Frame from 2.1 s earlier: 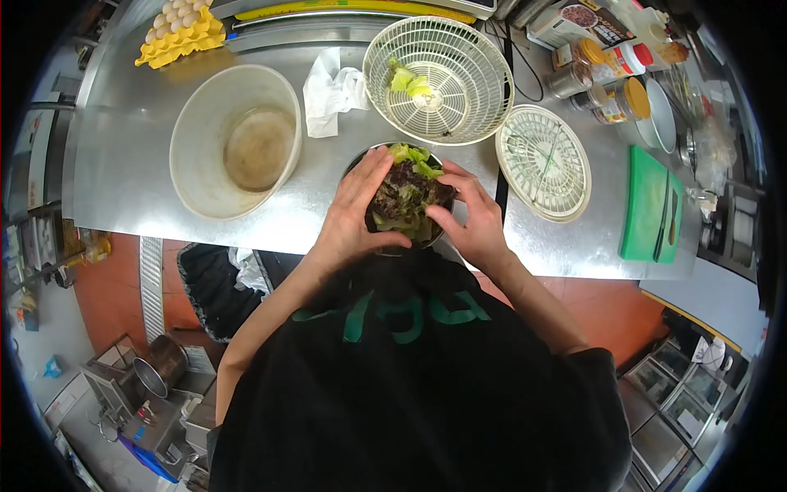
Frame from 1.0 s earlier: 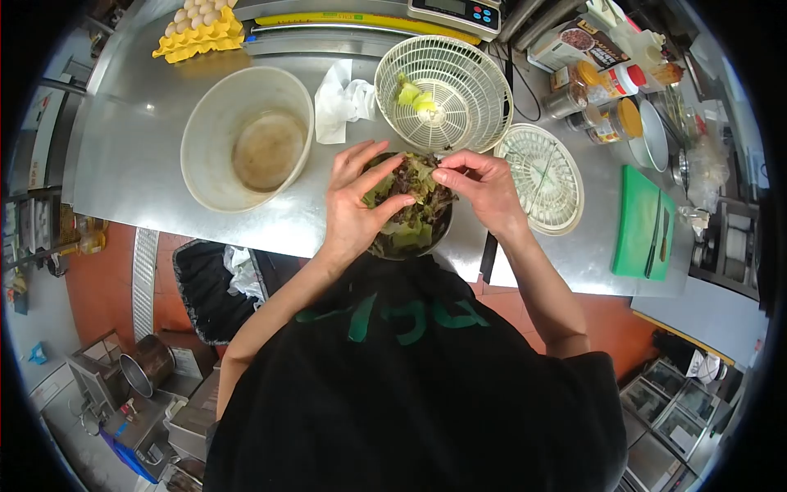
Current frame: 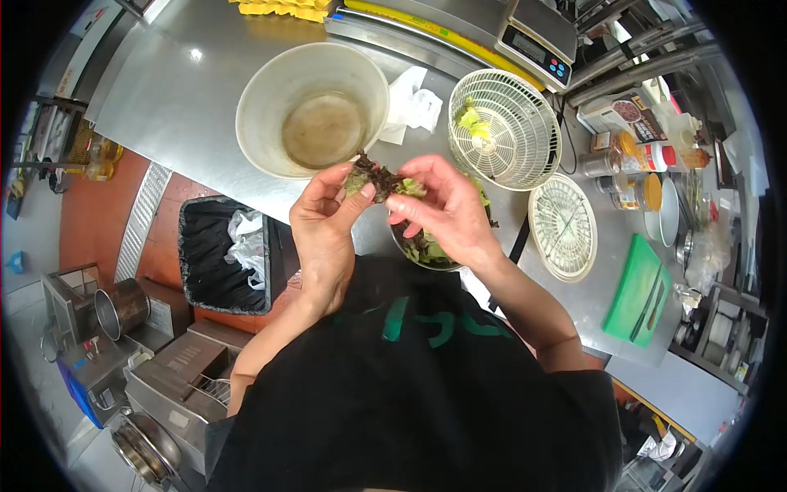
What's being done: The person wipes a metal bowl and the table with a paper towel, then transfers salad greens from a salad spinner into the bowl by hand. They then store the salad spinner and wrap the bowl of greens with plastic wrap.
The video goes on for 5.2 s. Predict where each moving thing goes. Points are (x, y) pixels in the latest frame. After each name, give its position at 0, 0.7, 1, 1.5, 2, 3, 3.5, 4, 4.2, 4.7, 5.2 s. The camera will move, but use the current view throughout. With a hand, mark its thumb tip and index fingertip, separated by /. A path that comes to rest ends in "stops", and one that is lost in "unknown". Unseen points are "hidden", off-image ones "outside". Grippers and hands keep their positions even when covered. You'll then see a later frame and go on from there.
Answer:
wilted red lettuce leaf: (374, 180) (197, 244) hidden hidden hidden hidden hidden hidden hidden hidden hidden
light green lettuce pieces: (472, 121) (472, 121) (472, 121) (458, 116) (505, 171) hidden hidden hidden hidden hidden hidden
white salad spinner basket: (504, 129) (504, 129) (504, 129) (504, 129) (504, 129) (504, 129) (504, 129) (504, 129) (504, 129) (562, 132) (208, 288)
left hand: (369, 187)/(356, 163) (201, 249)/(190, 245) (237, 248)/(210, 238) (281, 223)/(273, 213) (340, 230)/(333, 208) (439, 251)/(458, 199) (430, 230)/(448, 197) (429, 201)/(455, 187) (447, 149)/(468, 145) (456, 170)/(487, 163) (207, 310)/(209, 299)
right hand: (390, 206)/(397, 174) (532, 135)/(533, 123) (492, 132)/(484, 101) (458, 126)/(460, 108) (505, 182)/(504, 168) (458, 268)/(500, 222) (430, 243)/(453, 194) (451, 254)/(468, 200) (459, 266)/(481, 212) (497, 283)/(536, 240) (585, 191)/(602, 167)

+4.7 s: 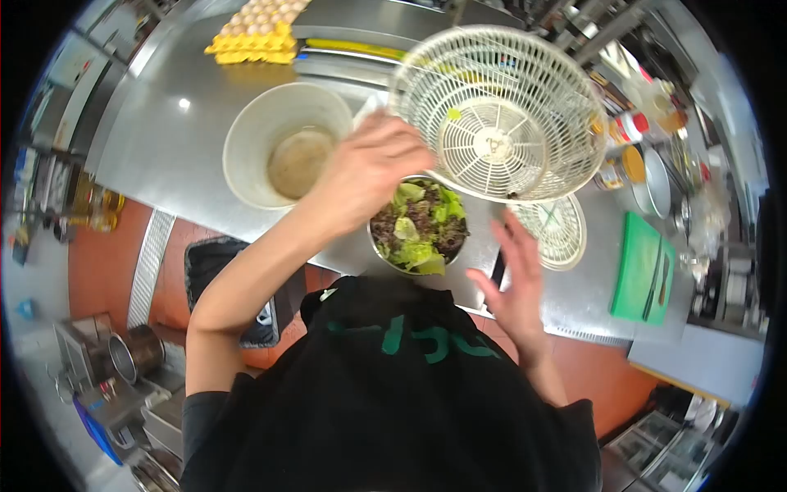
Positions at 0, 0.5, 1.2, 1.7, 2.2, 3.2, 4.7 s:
white salad spinner basket: (497, 117) (216, 322) (203, 374) (202, 425) (83, 344) (247, 172) hidden
translucent salad spinner bowl: (287, 145) (287, 145) (264, 185) (141, 325) (205, 190) (252, 176) (171, 360)
white salad spinner lid: (550, 224) (550, 224) (550, 224) (550, 224) (550, 224) (440, 77) (159, 367)
left hand: (401, 171)/(426, 160) (216, 342)/(218, 332) (211, 410)/(209, 396) (215, 468)/(216, 457) (106, 376)/(99, 376) (210, 223)/(205, 216) (162, 392)/(168, 372)
right hand: (470, 274)/(497, 224) (538, 168)/(550, 141) (297, 232)/(281, 226) (128, 351)/(128, 351) (233, 243)/(226, 235) (536, 129)/(529, 109) (178, 395)/(131, 372)

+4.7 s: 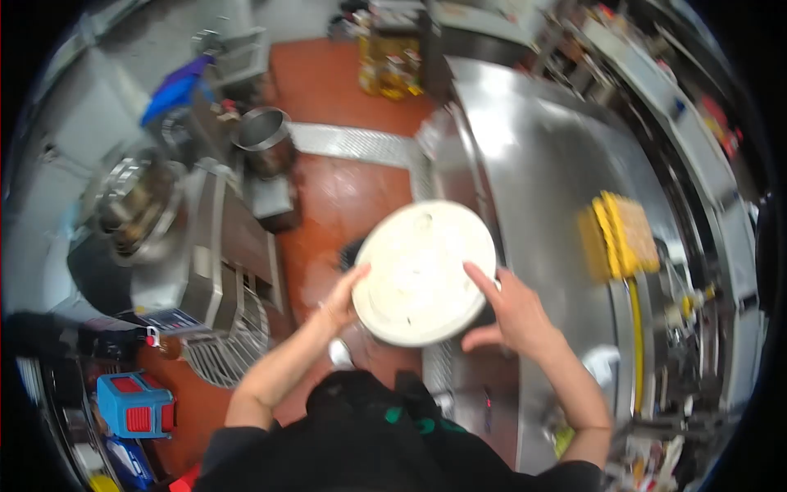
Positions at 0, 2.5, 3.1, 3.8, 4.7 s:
metal bowl of salad greens: (563, 440) (563, 440) (563, 440) (563, 440) (565, 344)
left hand: (368, 265)/(387, 265) (217, 226)/(207, 238) (401, 346)/(409, 349) (566, 413)/(567, 391) (536, 345)/(545, 331)
right hand: (470, 342)/(473, 267) (142, 97)/(132, 101) (207, 408)/(207, 417) outside (596, 349)/(609, 348)

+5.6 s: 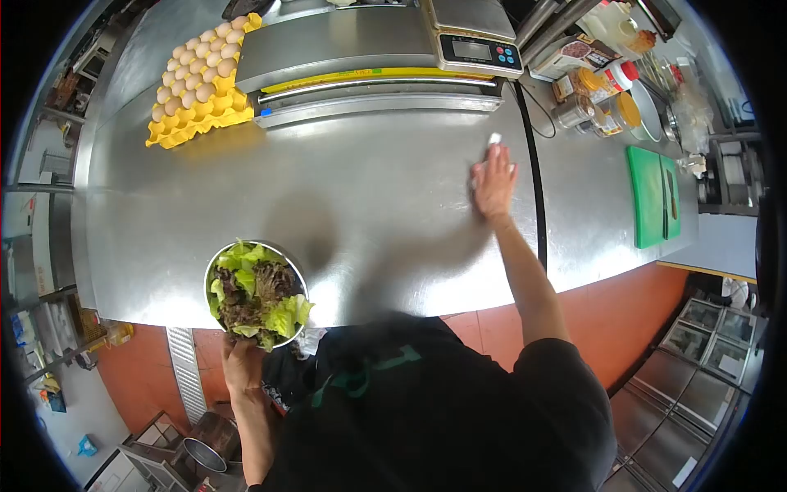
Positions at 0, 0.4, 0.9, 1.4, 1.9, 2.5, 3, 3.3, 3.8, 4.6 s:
metal bowl of salad greens: (256, 293) (227, 307) (232, 332) (225, 334) (297, 247) (357, 205) stops
white paper towel: (492, 160) (302, 256) (317, 149) (323, 235) (531, 305) (283, 364) hidden hidden hidden hidden
digital kitchen scale: (475, 34) (475, 34) (475, 34) (475, 34) (475, 34) (475, 34) (475, 34) (475, 34) (473, 29) (593, 207)
left hand: (251, 341)/(241, 314) (230, 356)/(219, 329) (243, 375)/(230, 356) (234, 372)/(223, 347) (278, 288)/(276, 258) (298, 262)/(283, 230) (253, 289)/(258, 282) (265, 217)/(270, 214) (309, 132)/(312, 133) (295, 146)/(291, 147)
right hand: (476, 166)/(491, 144) (297, 273)/(277, 260) (300, 176)/(302, 152) (343, 258)/(331, 236) (525, 326)/(531, 307) (299, 373)/(280, 368) (461, 291)/(459, 288) (526, 254)/(526, 248) (514, 58)/(493, 65) (602, 242)/(595, 235)

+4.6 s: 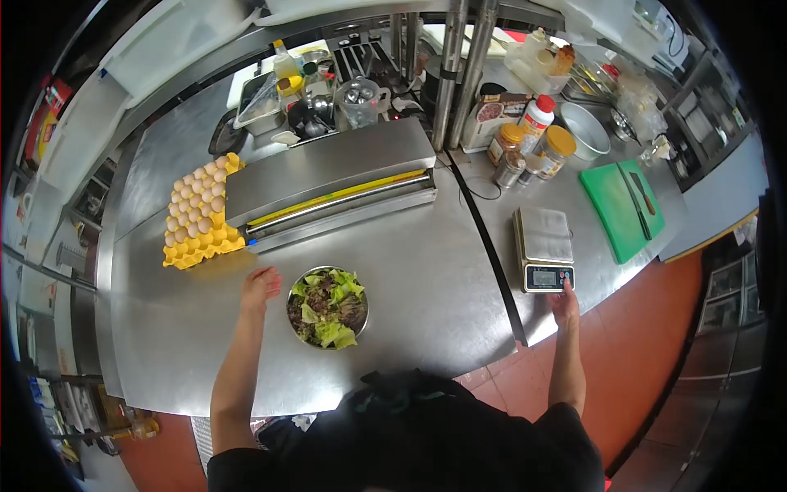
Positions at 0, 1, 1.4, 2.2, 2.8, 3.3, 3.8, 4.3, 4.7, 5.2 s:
steel plastic wrap dispenser lid: (332, 167) (309, 139) (315, 158) (314, 144) (315, 149) (313, 150) (317, 159) (327, 168) stops
yellow plastic wrap roll: (337, 197) (337, 197) (330, 183) (333, 180) (332, 181) (332, 185) (379, 212) (492, 308) (467, 303) (410, 268)
left hand: (274, 268)/(274, 268) (246, 167)/(256, 166) (250, 180)/(258, 182) (249, 170)/(250, 175) (252, 175)/(255, 179) (248, 172)/(249, 178) (249, 181)/(251, 185) (277, 223)/(280, 234) (307, 273)/(316, 281) (338, 290)/(351, 295)
right hand: (567, 278)/(559, 274) (378, 194)/(384, 187) (352, 182)/(350, 164) (392, 150)/(415, 140) (380, 140)/(400, 126) (408, 148)/(416, 156) (491, 215)/(494, 204) (606, 351)/(593, 348) (569, 326)/(558, 324) (506, 263)/(496, 272)

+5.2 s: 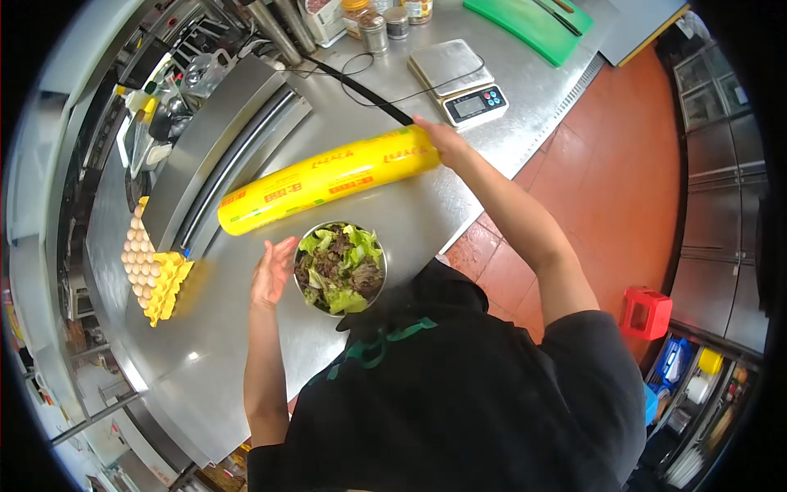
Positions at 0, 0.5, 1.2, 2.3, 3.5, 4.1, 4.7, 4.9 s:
yellow plastic wrap roll: (330, 178) (330, 173) (329, 197) (340, 191) (334, 193) (329, 196) (327, 191) (330, 188)
left hand: (266, 242)/(286, 238) (231, 215)/(225, 220) (246, 232)/(231, 210) (287, 191)/(286, 190) (275, 228)/(266, 216) (252, 220)/(246, 214) (253, 226)/(251, 218) (250, 221)/(252, 213)
right hand: (417, 116)/(416, 131) (421, 148)/(424, 133) (407, 147)/(405, 133) (304, 195)/(304, 189) (306, 196)/(311, 191) (302, 191)/(307, 186) (308, 184)/(311, 178) (311, 183)/(311, 177)

